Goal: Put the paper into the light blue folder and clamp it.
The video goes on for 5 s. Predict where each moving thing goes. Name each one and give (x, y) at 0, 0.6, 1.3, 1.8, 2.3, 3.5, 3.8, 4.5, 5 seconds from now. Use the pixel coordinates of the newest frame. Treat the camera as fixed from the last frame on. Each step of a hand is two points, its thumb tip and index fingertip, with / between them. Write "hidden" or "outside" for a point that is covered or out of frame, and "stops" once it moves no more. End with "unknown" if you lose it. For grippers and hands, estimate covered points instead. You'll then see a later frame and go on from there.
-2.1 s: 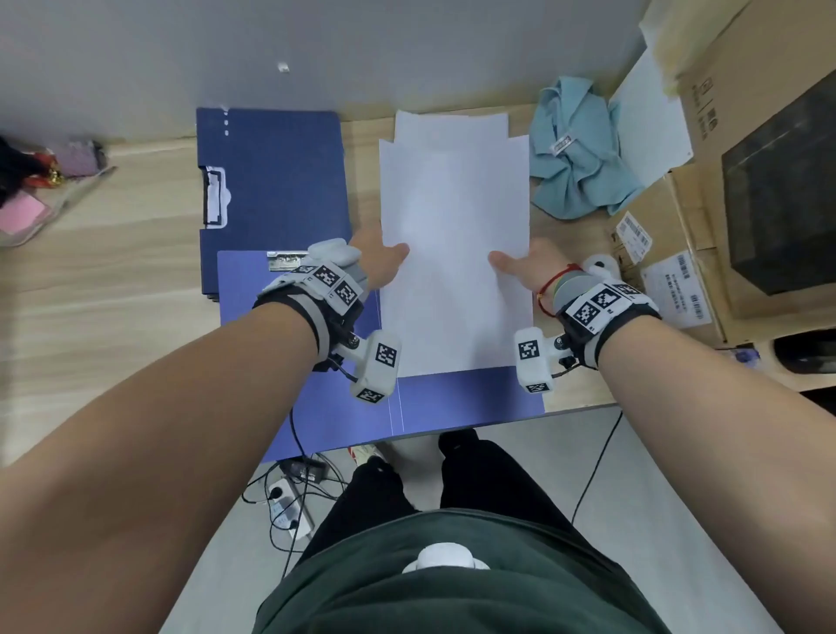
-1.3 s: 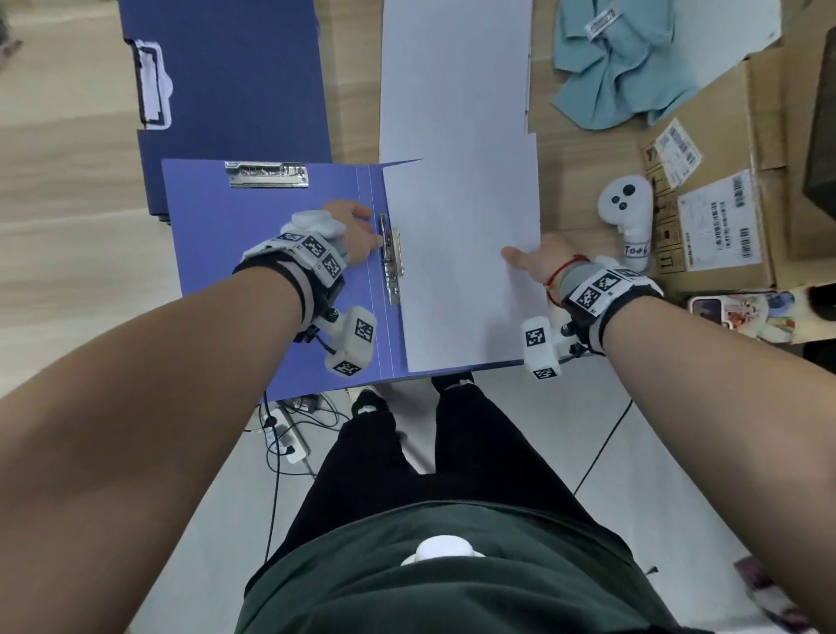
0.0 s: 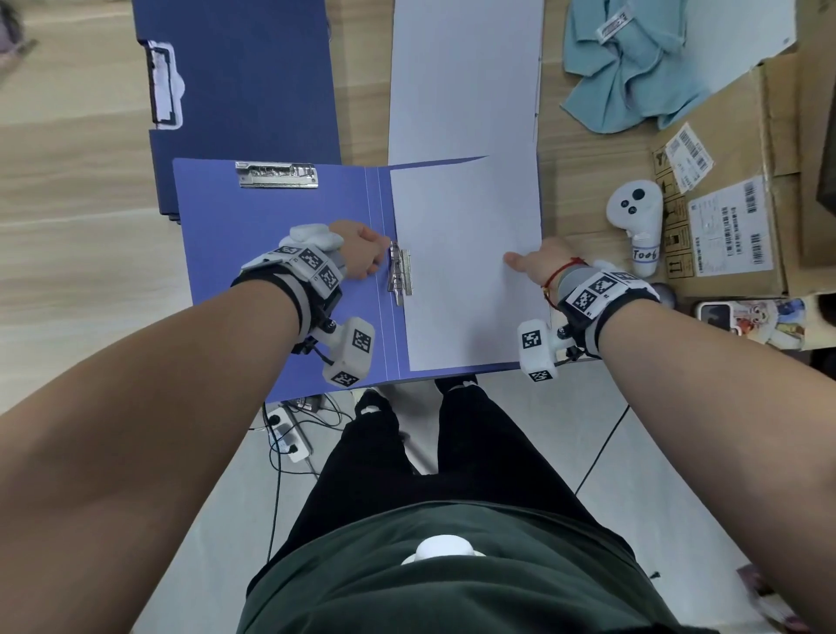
white paper sheets: (468, 263) (469, 262) (469, 261) (470, 263) (513, 281) (515, 292) stops
white paper sheets: (465, 68) (465, 68) (465, 68) (465, 68) (465, 68) (485, 36) (479, 18) outside (554, 126)
light blue folder: (380, 275) (380, 275) (380, 275) (380, 275) (425, 291) (426, 298) stops
left hand: (382, 242)/(380, 246) (395, 262)/(387, 278) (407, 304)/(382, 283) (413, 306)/(386, 287) (425, 276)/(405, 259) (437, 137)/(404, 138) (424, 125)/(408, 128) (411, 103)/(404, 88) (466, 150)/(450, 116)
right hand: (505, 252)/(541, 252) (505, 253)/(541, 251) (506, 252)/(544, 250) (506, 253)/(546, 248) (559, 272)/(591, 255) (510, 132)/(537, 131) (509, 132)/(530, 125) (540, 70)/(548, 38) (588, 142)/(594, 111)

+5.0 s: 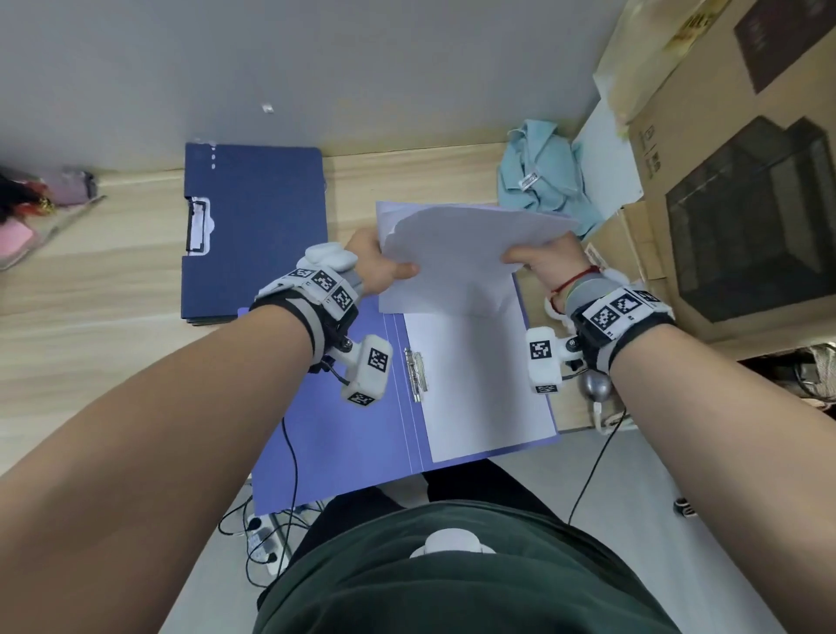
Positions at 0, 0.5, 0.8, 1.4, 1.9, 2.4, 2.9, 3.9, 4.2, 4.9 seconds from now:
white paper sheets: (460, 258) (456, 249) (430, 248) (332, 371) (317, 410) (318, 407) (319, 407) (322, 405) (322, 403) (328, 399)
left hand: (418, 267)/(407, 245) (403, 255)/(392, 238) (381, 223)/(365, 238) (284, 306)/(280, 330) (268, 356)/(251, 368) (278, 358)/(272, 374) (277, 358)/(263, 375) (279, 357)/(270, 375) (283, 351)/(270, 380) (284, 349)/(271, 367)
right hand: (507, 260)/(505, 241) (493, 265)/(493, 245) (465, 243)/(467, 228) (366, 297)/(375, 295) (303, 301)/(314, 306) (283, 309)/(307, 330) (275, 312)/(301, 329) (337, 304)/(339, 313) (350, 297)/(361, 302) (346, 298)/(349, 293)

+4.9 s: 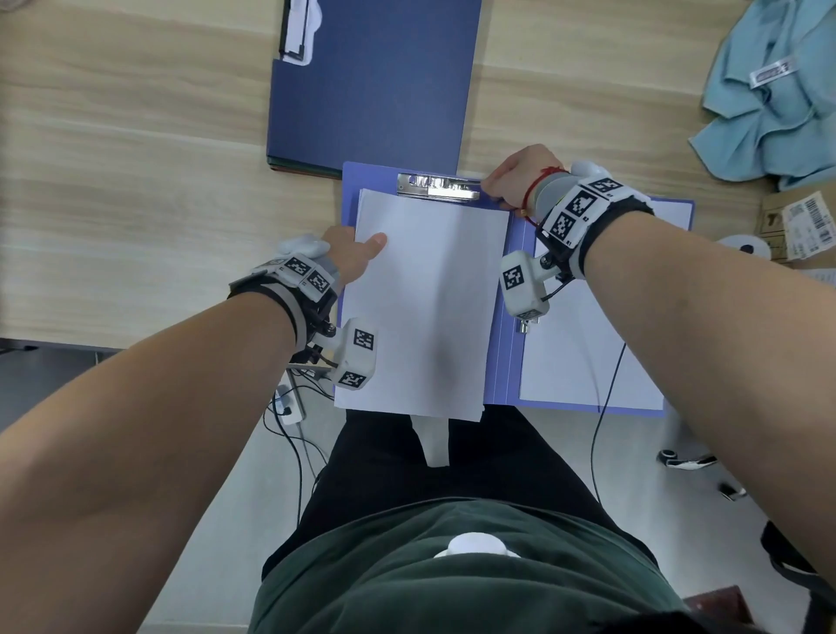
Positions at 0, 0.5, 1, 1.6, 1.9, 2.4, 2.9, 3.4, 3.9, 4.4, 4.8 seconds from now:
white paper sheets: (422, 303) (427, 291) (425, 289) (423, 289) (424, 290) (425, 292) (425, 293) (456, 291) hidden hidden hidden
light blue folder: (506, 295) (506, 295) (506, 295) (506, 295) (506, 295) (506, 295) (506, 295) (510, 295) (586, 277) (571, 296) (556, 283)
left hand: (384, 231)/(356, 247) (389, 215)/(357, 226) (383, 217)/(371, 241) (387, 220)/(374, 239) (386, 218)/(356, 231) (389, 218)/(353, 233) (378, 232)/(340, 230) (429, 163)/(416, 183) (651, 136)/(615, 178) (584, 253)/(529, 247) (600, 220)/(526, 221)
right hand: (482, 184)/(485, 178) (485, 184)/(486, 178) (483, 183)/(491, 179) (425, 162)/(421, 170) (416, 170)/(416, 171) (400, 170)/(411, 165) (433, 171)/(438, 173) (421, 184)/(454, 205) (701, 213)/(685, 211) (679, 271)/(690, 275) (662, 264)/(664, 259)

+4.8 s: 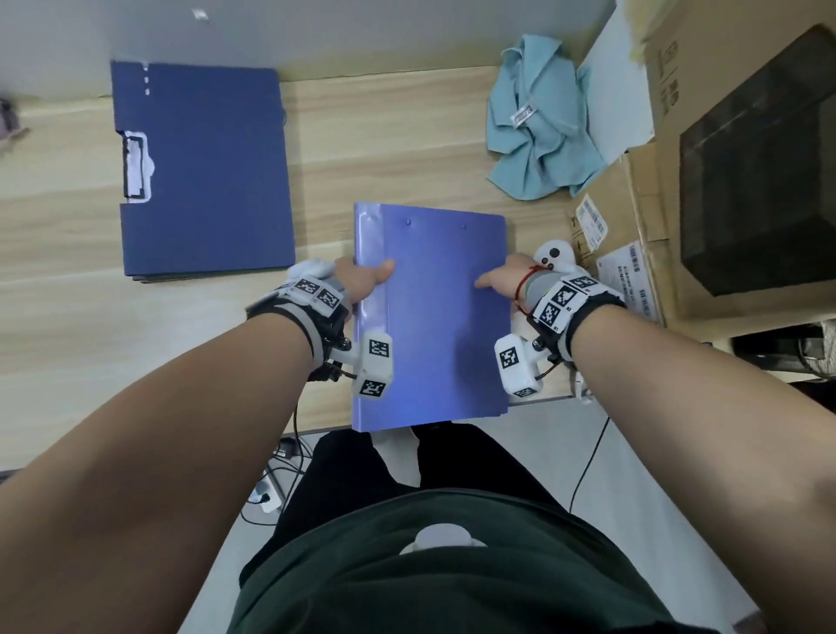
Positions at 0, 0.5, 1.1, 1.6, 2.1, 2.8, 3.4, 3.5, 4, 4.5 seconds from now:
light blue folder: (432, 316) (295, 232) (208, 174) (211, 169) (223, 189) (187, 104) (182, 131) (186, 133) (188, 136) (196, 183)
stack of dark folders: (204, 170) (204, 170) hidden hidden hidden outside outside outside outside hidden
left hand: (400, 261)/(369, 273) (215, 164)/(208, 197) (138, 176)/(119, 175) (159, 157)/(137, 179) (160, 162)/(170, 206) (130, 134)/(95, 91) (116, 151)/(103, 101) (121, 159)/(106, 112) (120, 161)/(117, 145) (125, 169)/(130, 199)
right hand: (474, 283)/(489, 276) (350, 199)/(357, 205) (256, 153)/(288, 163) (232, 144)/(273, 149) (218, 152)/(268, 162) (219, 108)/(238, 69) (207, 125)/(225, 69) (212, 128)/(231, 75) (228, 157)/(242, 131) (203, 179)/(256, 178)

